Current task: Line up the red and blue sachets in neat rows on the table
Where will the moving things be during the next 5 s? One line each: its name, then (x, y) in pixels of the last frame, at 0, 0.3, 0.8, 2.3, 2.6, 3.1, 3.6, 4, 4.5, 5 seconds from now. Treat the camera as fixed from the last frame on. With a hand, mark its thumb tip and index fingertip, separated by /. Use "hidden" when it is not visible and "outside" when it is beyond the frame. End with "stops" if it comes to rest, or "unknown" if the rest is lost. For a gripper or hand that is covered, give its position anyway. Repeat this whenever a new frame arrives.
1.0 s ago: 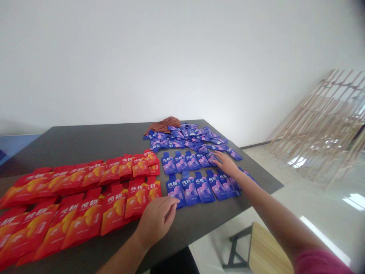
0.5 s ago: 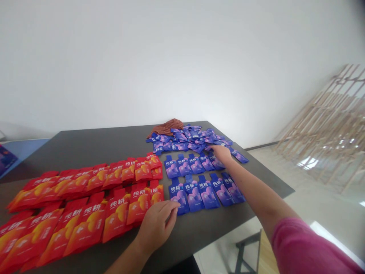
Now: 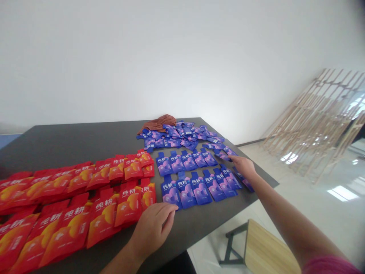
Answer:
blue sachet: hidden hidden hidden hidden (220, 136) (250, 170) (243, 194) (243, 190) (248, 192) (251, 173)
left hand: (171, 212)/(177, 210) (168, 208)/(173, 206) (169, 209)/(174, 207) (171, 213)/(178, 209) (170, 212)/(177, 209) (172, 207)/(178, 200) (170, 207)/(177, 202) (171, 209)/(178, 205) stops

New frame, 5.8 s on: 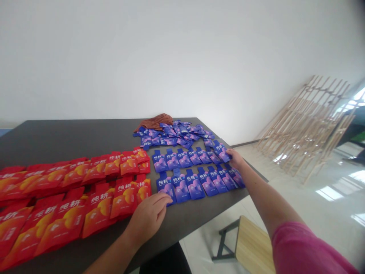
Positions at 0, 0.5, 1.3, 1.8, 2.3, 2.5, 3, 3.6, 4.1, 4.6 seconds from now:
blue sachet: hidden hidden hidden hidden (184, 136) (187, 131) (182, 171) (181, 159) (174, 161) (173, 159)
blue sachet: hidden hidden hidden hidden hidden hidden (171, 180) (151, 187) (154, 187) (154, 187)
right hand: (225, 148)/(223, 148) (184, 157)/(185, 156) (174, 153)/(175, 149) (181, 147)/(183, 143) (186, 141)/(188, 137) (193, 133)/(194, 132) (180, 182)/(176, 182) (190, 163)/(186, 156) (183, 170)/(178, 164) (176, 162)/(181, 156)

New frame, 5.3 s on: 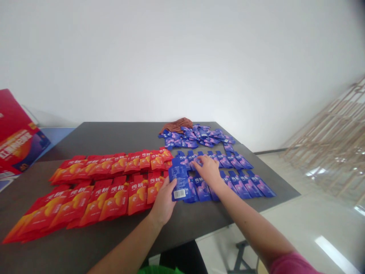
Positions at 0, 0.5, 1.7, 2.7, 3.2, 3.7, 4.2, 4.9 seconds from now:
blue sachet: (179, 183) (191, 178) (205, 160) stops
blue sachet: hidden hidden hidden (190, 135) (192, 188) (192, 189) (190, 189) (204, 187)
blue sachet: hidden hidden hidden (200, 139) (218, 183) (206, 188) (202, 187) (217, 185)
right hand: (194, 163)/(197, 162) (198, 179)/(200, 185) (193, 146)/(195, 142) (199, 131)/(199, 132) (223, 187)/(224, 188) (210, 193)/(213, 190) (205, 197)/(214, 189) (210, 202)/(212, 194)

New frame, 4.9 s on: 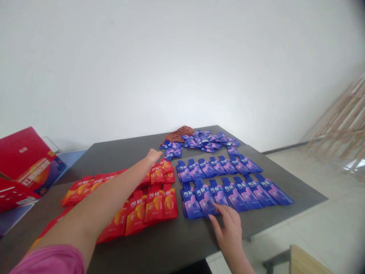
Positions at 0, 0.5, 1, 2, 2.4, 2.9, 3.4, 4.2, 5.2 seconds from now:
blue sachet: hidden hidden hidden (212, 156) (213, 147) (225, 164) stops
blue sachet: (176, 152) (181, 151) (194, 162) (241, 201) (242, 210) (241, 211) (244, 210) (234, 190) (220, 195)
left hand: (166, 150)/(163, 149) (187, 143)/(184, 142) unknown
right hand: (212, 216)/(215, 206) (215, 219)/(212, 215) (216, 217)/(212, 214) (255, 200)/(247, 204) (251, 207)/(243, 208) (250, 209)/(242, 210) (251, 207)/(243, 207) (225, 177)/(230, 183) (221, 207)/(215, 194)

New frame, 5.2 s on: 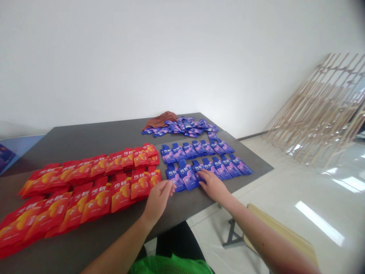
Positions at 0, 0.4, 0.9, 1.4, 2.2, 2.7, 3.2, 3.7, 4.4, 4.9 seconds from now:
blue sachet: hidden hidden hidden hidden (191, 117) (177, 169) (210, 168) stops
blue sachet: hidden hidden hidden hidden hidden (160, 163) (164, 169) (168, 172) (178, 183) (226, 164)
blue sachet: hidden hidden hidden hidden hidden (156, 171) (156, 173) (159, 175) (168, 175) (175, 184)
left hand: (173, 182)/(175, 189) (170, 181)/(174, 188) (157, 172)/(160, 181) (157, 175)/(161, 185) (169, 174)/(171, 171) (169, 163)/(174, 160) (166, 167)/(173, 161) (168, 168)/(175, 162) (176, 171)/(186, 169) (173, 169)/(181, 165)
right hand: (201, 182)/(196, 173) (211, 171)/(209, 165) (212, 139)/(213, 134) (190, 136)/(191, 133) (198, 126)/(197, 122) (177, 188)/(173, 174) (218, 174)/(215, 164) (212, 175)/(211, 171) (186, 183)/(187, 182) (232, 164)/(231, 164)

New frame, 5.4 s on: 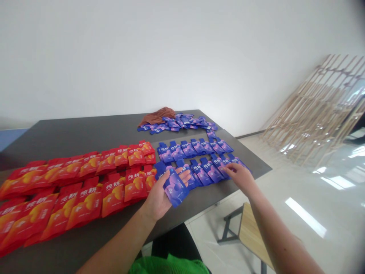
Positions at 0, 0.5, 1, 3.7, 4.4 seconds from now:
blue sachet: (173, 185) (186, 186) (234, 164) (242, 162) (242, 162)
blue sachet: hidden hidden hidden (164, 129) (178, 131)
left hand: (171, 171)/(181, 167) (173, 173)/(186, 168) (171, 171)/(187, 167) (175, 118)/(175, 119) (182, 123)/(180, 124)
right hand: (222, 169)/(223, 171) (195, 185)/(194, 191) (238, 163)/(239, 167) (199, 186)/(196, 185) (200, 183)/(197, 182)

